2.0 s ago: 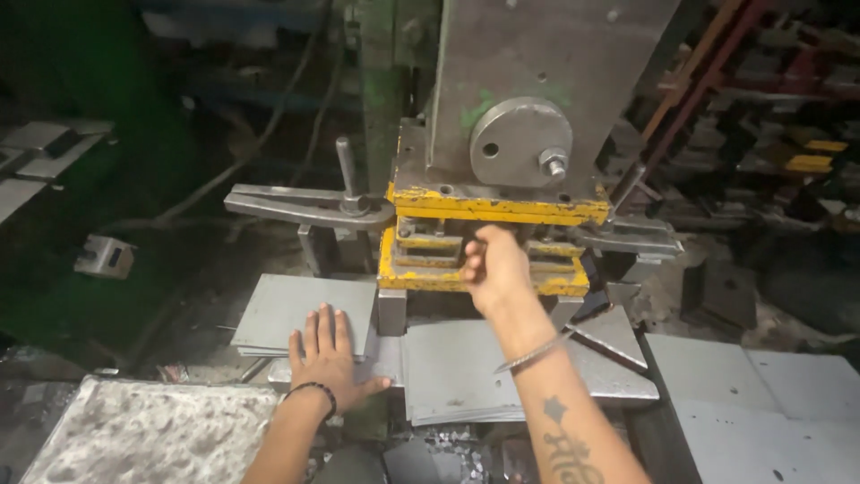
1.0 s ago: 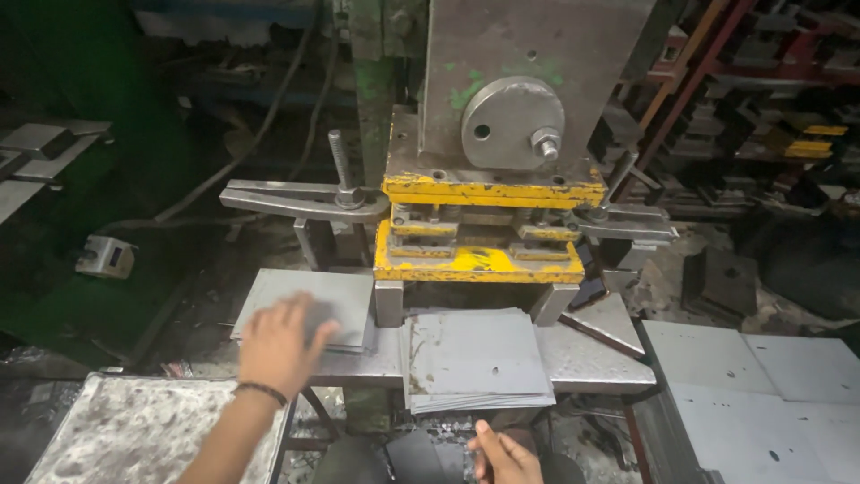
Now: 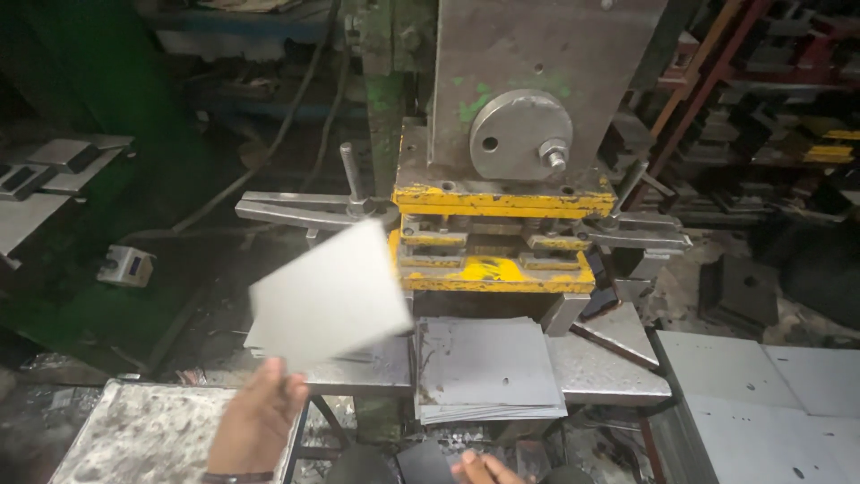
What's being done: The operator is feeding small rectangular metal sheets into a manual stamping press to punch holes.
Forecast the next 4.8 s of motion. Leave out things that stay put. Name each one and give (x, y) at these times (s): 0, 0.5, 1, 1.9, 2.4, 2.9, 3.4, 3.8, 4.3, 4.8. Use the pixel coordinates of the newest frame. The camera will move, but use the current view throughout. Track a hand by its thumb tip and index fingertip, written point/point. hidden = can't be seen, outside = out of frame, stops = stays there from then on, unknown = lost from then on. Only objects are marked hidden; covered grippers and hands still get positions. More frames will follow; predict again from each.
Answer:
grey metal sheet: (331, 298) (494, 278) (488, 261) (495, 259) (494, 265) (492, 363) (488, 370) stops
grey metal sheet: hidden (317, 319) (317, 319) (323, 321) (320, 326) (318, 334) (323, 329) (314, 312) (314, 334) (278, 341)
left hand: (272, 365)/(282, 368) (429, 294)/(441, 300) (351, 308)/(352, 307) (331, 347)/(285, 322) (333, 351)/(283, 330) (274, 366)/(243, 375) (263, 366)/(275, 375) (256, 356)/(266, 361) (266, 374)/(269, 385) (201, 371)/(219, 376)
right hand: (470, 456)/(463, 463) (496, 297)/(485, 302) (484, 258)/(483, 264) (494, 254)/(486, 263) (490, 257)/(487, 258) (497, 403)/(491, 416) (501, 404)/(497, 414) (505, 412)/(496, 445) (494, 442)/(488, 464) (491, 452)/(486, 469)

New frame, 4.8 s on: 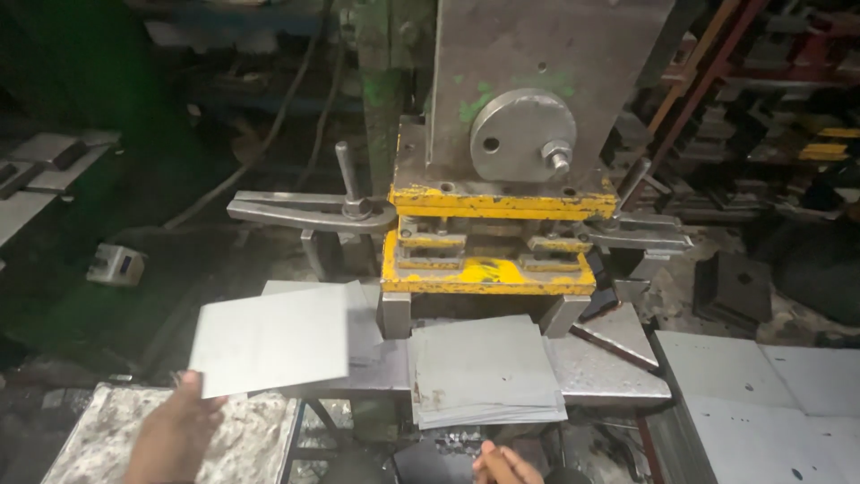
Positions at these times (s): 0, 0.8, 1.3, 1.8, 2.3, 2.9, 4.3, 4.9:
grey metal sheet: (270, 340) (496, 256) (485, 260) (490, 257) (484, 257) (470, 371) stops
grey metal sheet: (357, 320) (357, 320) (306, 332) (309, 327) (305, 329) (329, 353) (485, 256) (479, 257)
left hand: (192, 372)/(211, 377) (382, 327)/(399, 326) (348, 402)/(323, 322) (322, 372)/(325, 320) (316, 377)/(321, 320) (324, 290)/(311, 297) (349, 354)/(330, 318) (256, 371)/(226, 372)
right hand: (487, 446)/(482, 463) (485, 257)/(483, 257) (491, 250)/(480, 260) (493, 250)/(482, 259) (485, 258)/(481, 265) (451, 409)/(431, 409) (491, 253)/(483, 255) (488, 248)/(489, 250)

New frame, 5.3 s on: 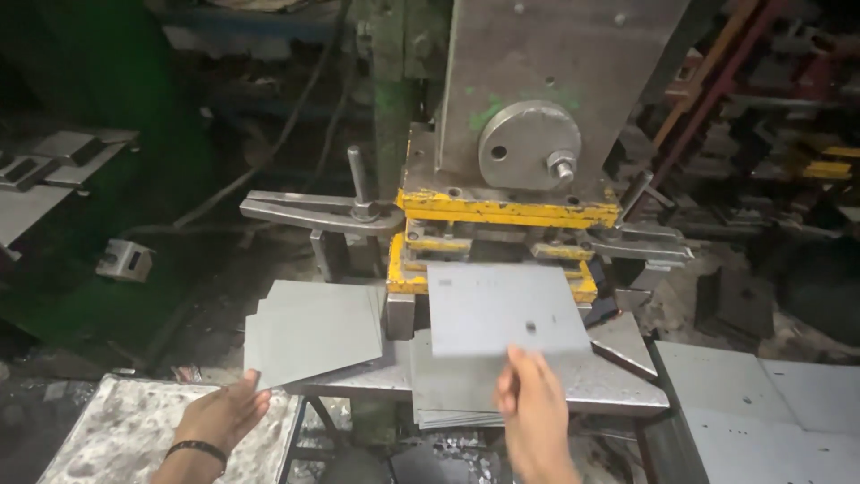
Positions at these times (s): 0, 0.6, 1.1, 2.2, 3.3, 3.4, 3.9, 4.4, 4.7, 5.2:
grey metal sheet: (505, 311) (487, 382) (487, 382) (487, 382) (487, 382) hidden hidden hidden hidden hidden
grey metal sheet: (313, 337) (314, 340) (329, 309) (489, 262) (507, 344) (494, 368) (477, 377) stops
grey metal sheet: hidden hidden hidden (314, 330) (257, 349) (274, 337) (493, 293) (494, 267) stops
left hand: (250, 374)/(257, 388) (259, 377)/(258, 381) (272, 369)/(287, 369) (294, 322)/(299, 319) (173, 392)/(184, 392) (185, 384)/(203, 375) (414, 313)/(428, 311) (359, 331)/(372, 329) (306, 326)/(317, 324) (255, 368)/(256, 370)
right hand: (515, 353)/(512, 367) (489, 440)/(476, 466) (467, 434)/(452, 450) (494, 257)/(484, 264) (514, 397)/(508, 417) (500, 414)/(490, 432) (498, 325)/(483, 329) (491, 263)/(490, 264) (495, 258)/(489, 267) (493, 260)/(496, 262)

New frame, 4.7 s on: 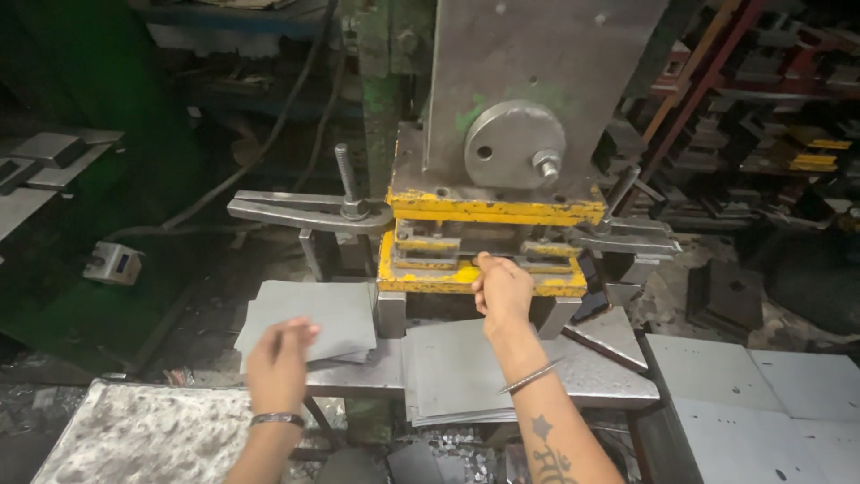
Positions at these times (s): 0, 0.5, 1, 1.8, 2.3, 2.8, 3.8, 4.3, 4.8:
grey metal sheet: (481, 261) (479, 263) (483, 276) (464, 376) (464, 376) (464, 376) (464, 376) hidden hidden
grey metal sheet: (308, 324) (307, 328) (305, 334) (480, 309) (486, 267) (484, 265) (475, 271) (492, 372) (492, 372)
grey metal sheet: hidden hidden hidden (307, 323) (307, 323) (313, 323) (311, 340) (416, 327) (485, 263)
left hand: (296, 325)/(307, 323) (246, 368)/(247, 370) (233, 383)/(245, 379) (407, 335)/(420, 332) (348, 326)/(360, 325) (292, 355)/(260, 329) (247, 380)/(254, 381) (328, 354)/(344, 351) (384, 316)/(398, 313)
right hand: (483, 254)/(477, 264) (482, 257)/(484, 259) (483, 290)/(488, 300) (481, 357)/(469, 364) (477, 265)/(473, 263) (482, 259)/(477, 268) (482, 276)/(483, 286) (486, 412)/(479, 433) (474, 262)/(471, 266)

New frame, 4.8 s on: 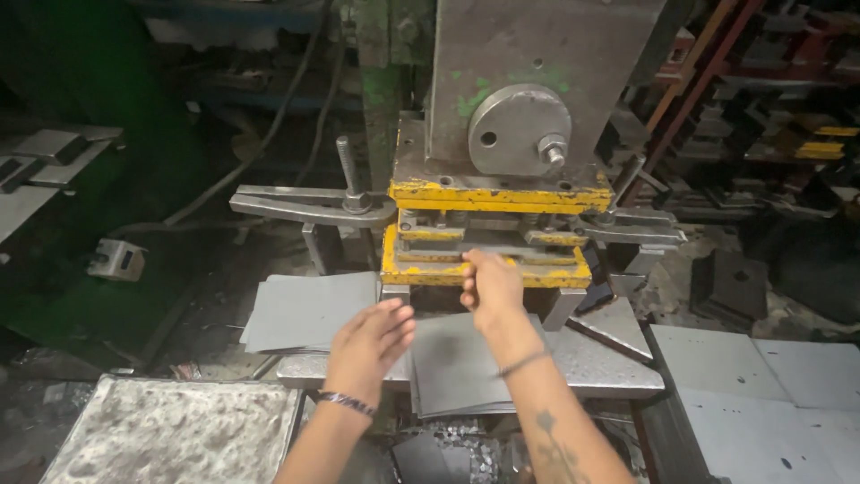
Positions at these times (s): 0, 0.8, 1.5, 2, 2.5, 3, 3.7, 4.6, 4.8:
grey metal sheet: (484, 253) (482, 252) (483, 253) (493, 339) (466, 364) stops
grey metal sheet: (312, 312) (311, 312) (304, 318) (264, 326) (490, 290) (486, 256) (482, 254) (481, 244) (481, 252)
left hand: (382, 307)/(396, 304) (267, 343)/(255, 359) (249, 366)/(248, 364) (185, 375)/(197, 373) (406, 320)/(417, 322) (357, 317)/(369, 314) (260, 347)/(242, 354) (263, 349)/(241, 358) (262, 348)/(250, 360)
right hand: (473, 252)/(470, 256) (481, 245)/(477, 258) (484, 239)/(486, 244) (498, 385)/(491, 394) (485, 354)/(473, 341) (473, 251)/(471, 254) (484, 247)/(478, 257) (482, 233)/(481, 239) (476, 255)/(470, 261)

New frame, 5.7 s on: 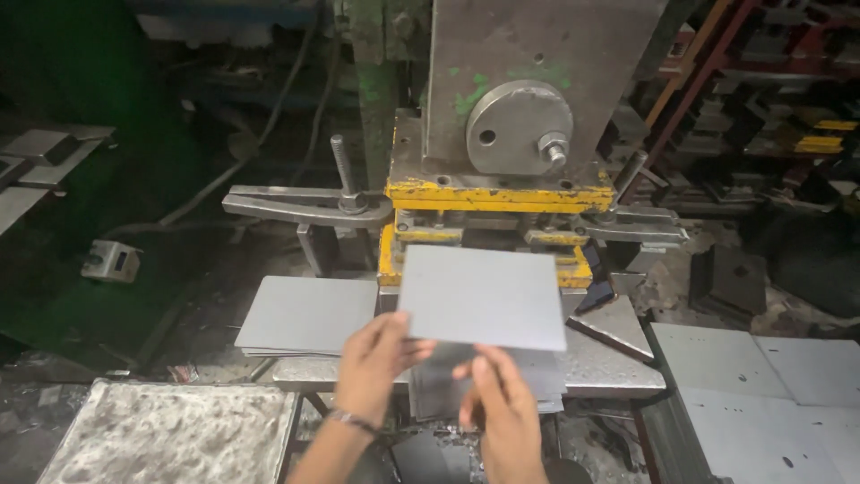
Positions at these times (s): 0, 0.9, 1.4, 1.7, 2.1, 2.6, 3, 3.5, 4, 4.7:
grey metal sheet: (481, 297) (484, 254) (479, 252) (477, 255) (471, 249) (470, 363) stops
grey metal sheet: (308, 313) (308, 313) (302, 331) (300, 331) (294, 338) (382, 324) (477, 267) (480, 252) stops
left hand: (398, 314)/(416, 320) (328, 293)/(319, 289) (276, 366)/(236, 350) (245, 372)/(248, 381) (232, 395)/(242, 389) (292, 370)/(306, 359) (398, 289)/(414, 294) (299, 295)/(311, 297) (285, 366)/(242, 345) (254, 372)/(261, 372)
right hand: (478, 366)/(467, 345) (481, 244)/(478, 256) (480, 244)/(477, 256) (482, 247)/(476, 255) (486, 250)/(490, 257) (491, 405)/(482, 433) (481, 286)/(472, 294) (481, 247)/(477, 252) (483, 244)/(477, 252) (485, 244)/(484, 241)

